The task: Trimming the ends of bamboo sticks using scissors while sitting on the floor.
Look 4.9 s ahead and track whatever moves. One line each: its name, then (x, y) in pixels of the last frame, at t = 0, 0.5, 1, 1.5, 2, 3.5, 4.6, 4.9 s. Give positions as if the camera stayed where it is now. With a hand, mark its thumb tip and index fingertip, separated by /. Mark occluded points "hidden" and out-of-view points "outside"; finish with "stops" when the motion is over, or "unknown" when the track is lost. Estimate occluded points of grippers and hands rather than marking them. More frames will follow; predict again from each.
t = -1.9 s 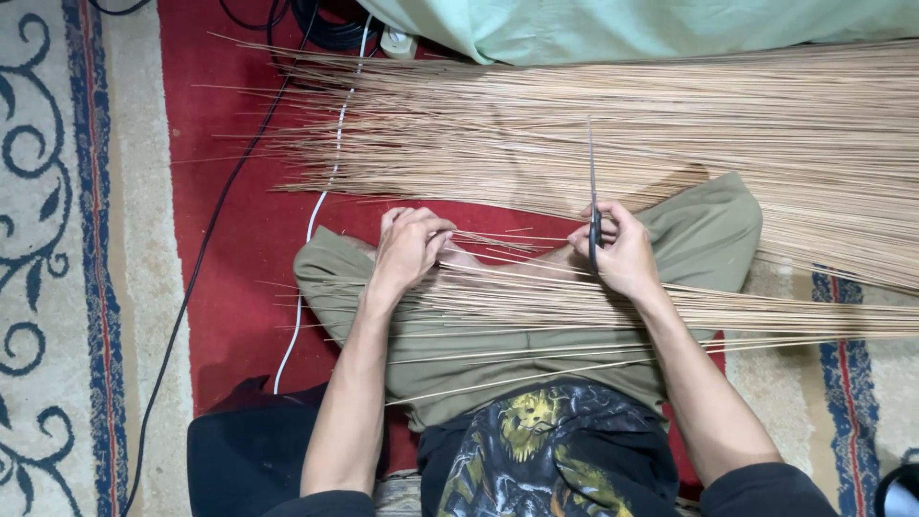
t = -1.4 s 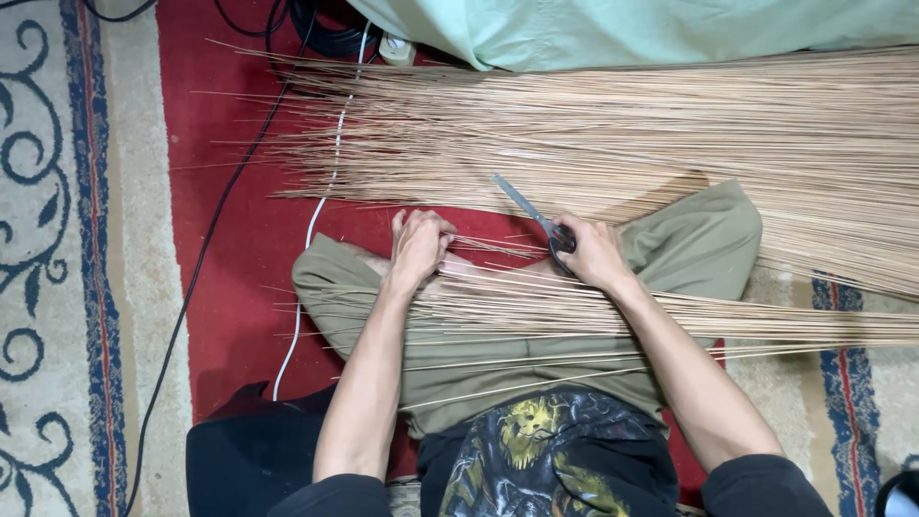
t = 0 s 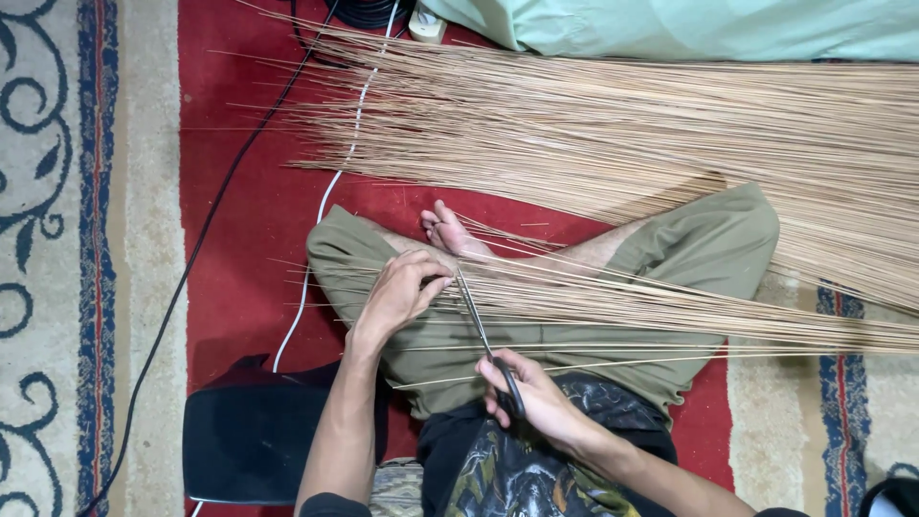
black-handled scissors: (487, 349) (487, 352) (488, 349) (485, 345) (481, 346) (453, 321) stops
right hand: (484, 363)/(471, 372) (484, 369)/(475, 378) (485, 366)/(474, 373) (479, 363)/(471, 373) (476, 363)/(467, 371) (440, 327)/(434, 335) stops

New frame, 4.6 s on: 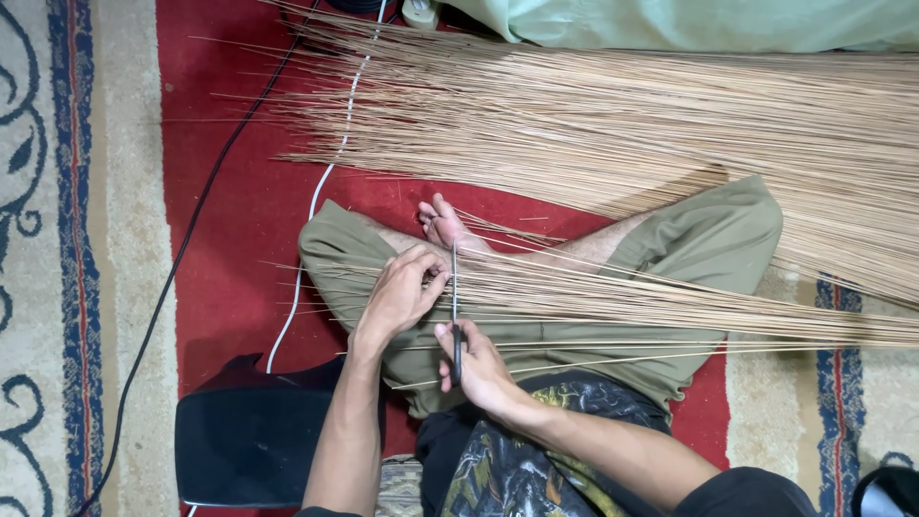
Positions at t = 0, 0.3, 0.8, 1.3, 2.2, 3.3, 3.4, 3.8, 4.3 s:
black-handled scissors: (455, 319) (454, 320) (452, 322) (455, 321) (542, 242) (557, 213) (547, 223) (492, 291) (475, 351)
left hand: (446, 276)/(444, 276) (443, 277)/(440, 275) (442, 277)/(442, 272) (441, 278)/(440, 277) (507, 282)/(510, 277) (469, 273)/(474, 260) (459, 273)/(465, 261) (434, 279)/(437, 270) (445, 275)/(442, 270)
right hand: (439, 327)/(439, 337) (437, 332)/(436, 339) (438, 340)/(438, 343) (434, 342)/(442, 344) (516, 283)/(530, 252) (535, 249)/(551, 222) (524, 260)/(539, 231) (475, 325)/(482, 299) (466, 373)/(460, 379)

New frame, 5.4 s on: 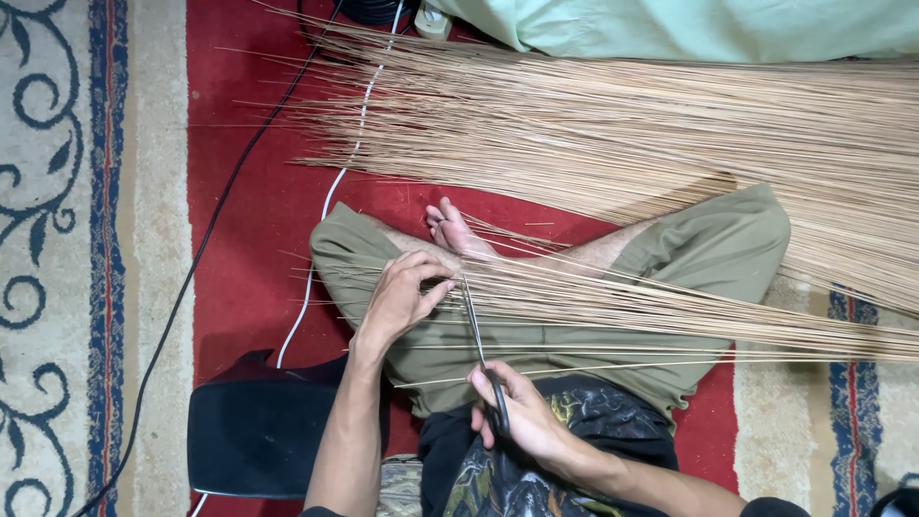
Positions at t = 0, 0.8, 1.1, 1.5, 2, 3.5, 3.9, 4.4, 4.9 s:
black-handled scissors: (481, 359) (477, 361) (473, 373) (477, 359) (471, 350) (460, 319) (460, 324) (456, 331) (506, 260)
left hand: (450, 289)/(451, 276) (448, 289)/(448, 281) (448, 286)/(441, 284) (445, 285)/(439, 279) (445, 276)/(455, 268) (450, 274)/(453, 274) (446, 280)/(450, 275) (441, 278)/(445, 275) (469, 280)/(476, 275)
right hand: (477, 375)/(463, 383) (472, 374)/(460, 385) (470, 388)/(457, 396) (472, 373)/(459, 384) (465, 363)/(452, 368) (444, 322)/(440, 335) (444, 334)/(441, 335) (439, 349)/(440, 352) (480, 299)/(495, 267)

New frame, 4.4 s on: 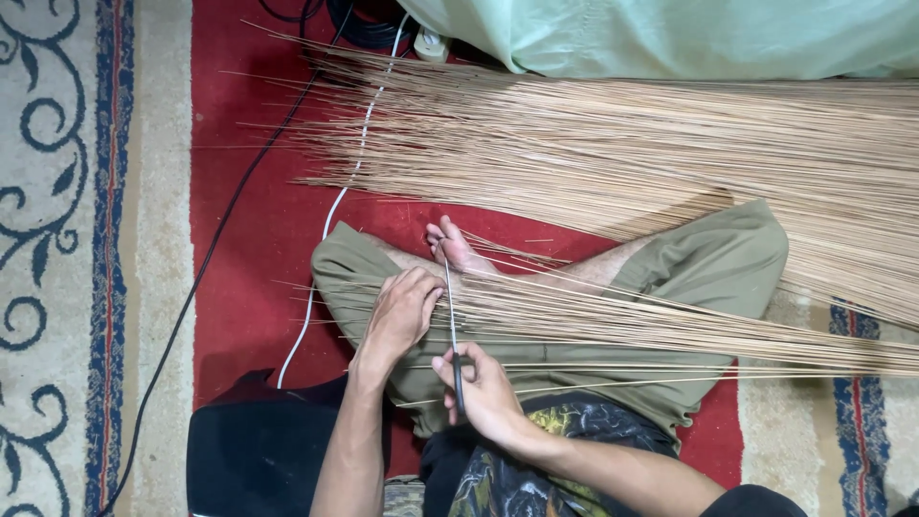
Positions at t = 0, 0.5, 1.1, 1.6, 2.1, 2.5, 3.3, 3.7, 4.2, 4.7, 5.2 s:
black-handled scissors: (454, 345) (502, 273) (542, 263) (568, 258) (604, 229) (590, 226) (573, 229) (574, 228) (574, 231) (557, 241) (515, 313)
small bundle of thin bamboo sticks: (632, 323) (634, 322) (637, 324) (652, 332) (652, 332) (652, 332) (642, 329) (642, 328) (646, 333) (642, 329) (631, 323)
left hand: (439, 292)/(443, 289) (466, 294)/(473, 289) (490, 298)/(500, 283) (525, 298)/(538, 282) (519, 276)/(528, 264) (488, 251)/(495, 245) (460, 288)/(462, 279) (464, 270)/(468, 270) (465, 248)/(472, 250) (446, 288)/(453, 279) (446, 291)/(450, 288)
right hand: (437, 363)/(439, 366) (478, 313)/(491, 280) (518, 301)/(528, 269) (549, 302)/(555, 268) (579, 277)/(587, 244) (582, 267)/(584, 237) (569, 264)/(570, 237) (568, 268)/(569, 243) (569, 272)/(570, 245) (536, 280)/(548, 248) (492, 351)/(499, 323)

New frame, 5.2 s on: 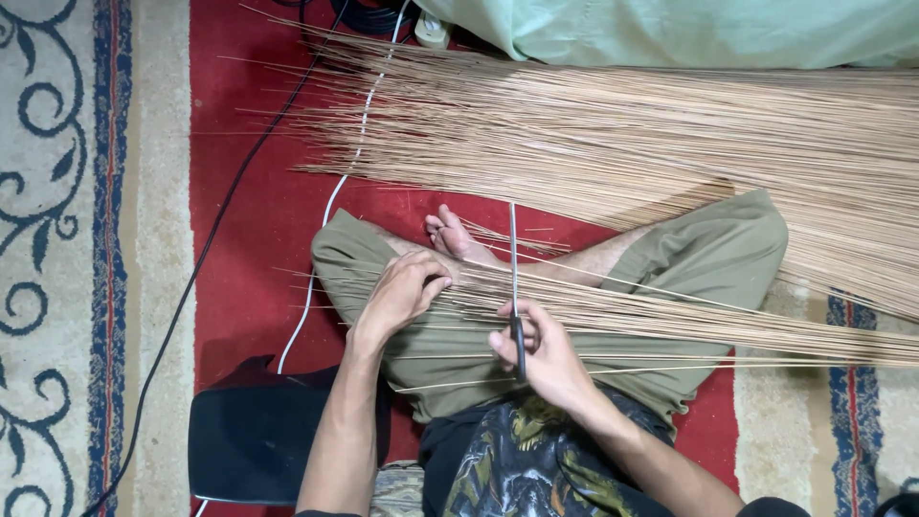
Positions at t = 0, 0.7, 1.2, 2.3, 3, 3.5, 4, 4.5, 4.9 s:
black-handled scissors: (515, 303) (481, 354) (472, 340) (457, 316) (452, 328) (518, 261) (539, 261) (562, 221) (565, 220)
small bundle of thin bamboo sticks: (632, 314) (630, 311) (629, 310) (628, 312) (628, 312) (633, 314) (641, 318) (650, 325) (650, 325)
left hand: (447, 280)/(451, 278) (447, 274)/(444, 274) (447, 274)/(443, 276) (447, 278)/(449, 278) (438, 268)/(443, 266) (466, 272)/(477, 266) (498, 289)/(507, 276) (522, 250)/(523, 249) (507, 242)/(510, 233)
right hand: (492, 340)/(500, 313) (482, 359)/(462, 377) (468, 345)/(451, 360) (444, 318)/(439, 333) (434, 340)/(438, 352) (483, 294)/(501, 269) (508, 292)/(524, 267) (550, 253)/(560, 227) (558, 251)/(566, 224)

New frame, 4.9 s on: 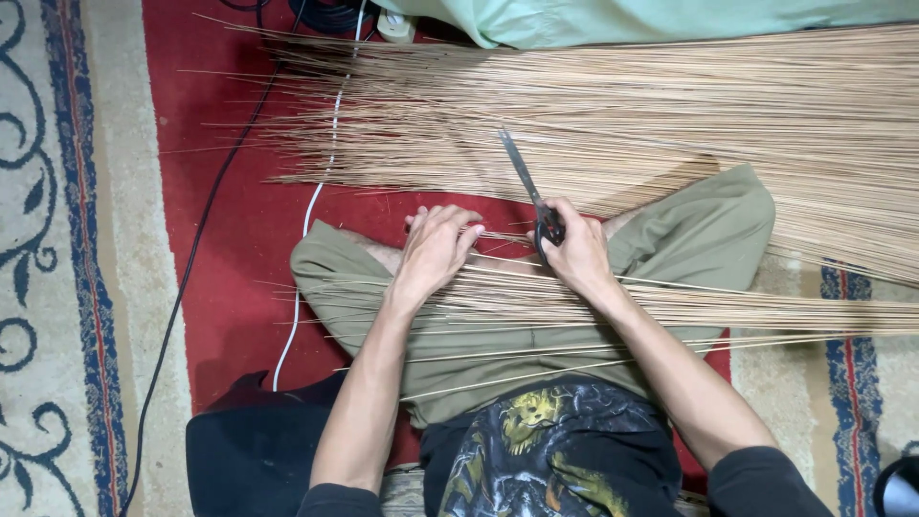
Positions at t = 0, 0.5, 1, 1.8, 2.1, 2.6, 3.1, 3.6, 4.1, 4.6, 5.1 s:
black-handled scissors: (537, 204) (504, 289) (462, 350) (437, 337) (432, 326) (431, 321) (432, 318) (432, 317) (428, 323) (485, 254) (531, 240)
small bundle of thin bamboo sticks: (626, 304) (616, 298) (604, 297) (600, 296) (602, 296) (603, 297) (603, 298) (602, 296) (600, 297) (603, 301) (616, 307)
left hand: (478, 232)/(483, 221) (424, 283)/(426, 274) (419, 282)/(414, 278) (417, 277)/(416, 272) (418, 278)/(418, 275) (419, 279)/(422, 278) (418, 279)/(422, 277) (418, 277)/(422, 275) (408, 269)/(414, 268) (434, 278)/(441, 273) (480, 280)/(489, 275)
right hand: (532, 237)/(539, 208) (490, 313)/(490, 295) (455, 365)/(444, 373) (426, 347)/(422, 355) (415, 336)/(416, 343) (410, 329)/(416, 340) (411, 330)/(416, 339) (412, 330)/(419, 340) (408, 341)/(419, 348) (456, 289)/(474, 260) (505, 280)/(519, 251)

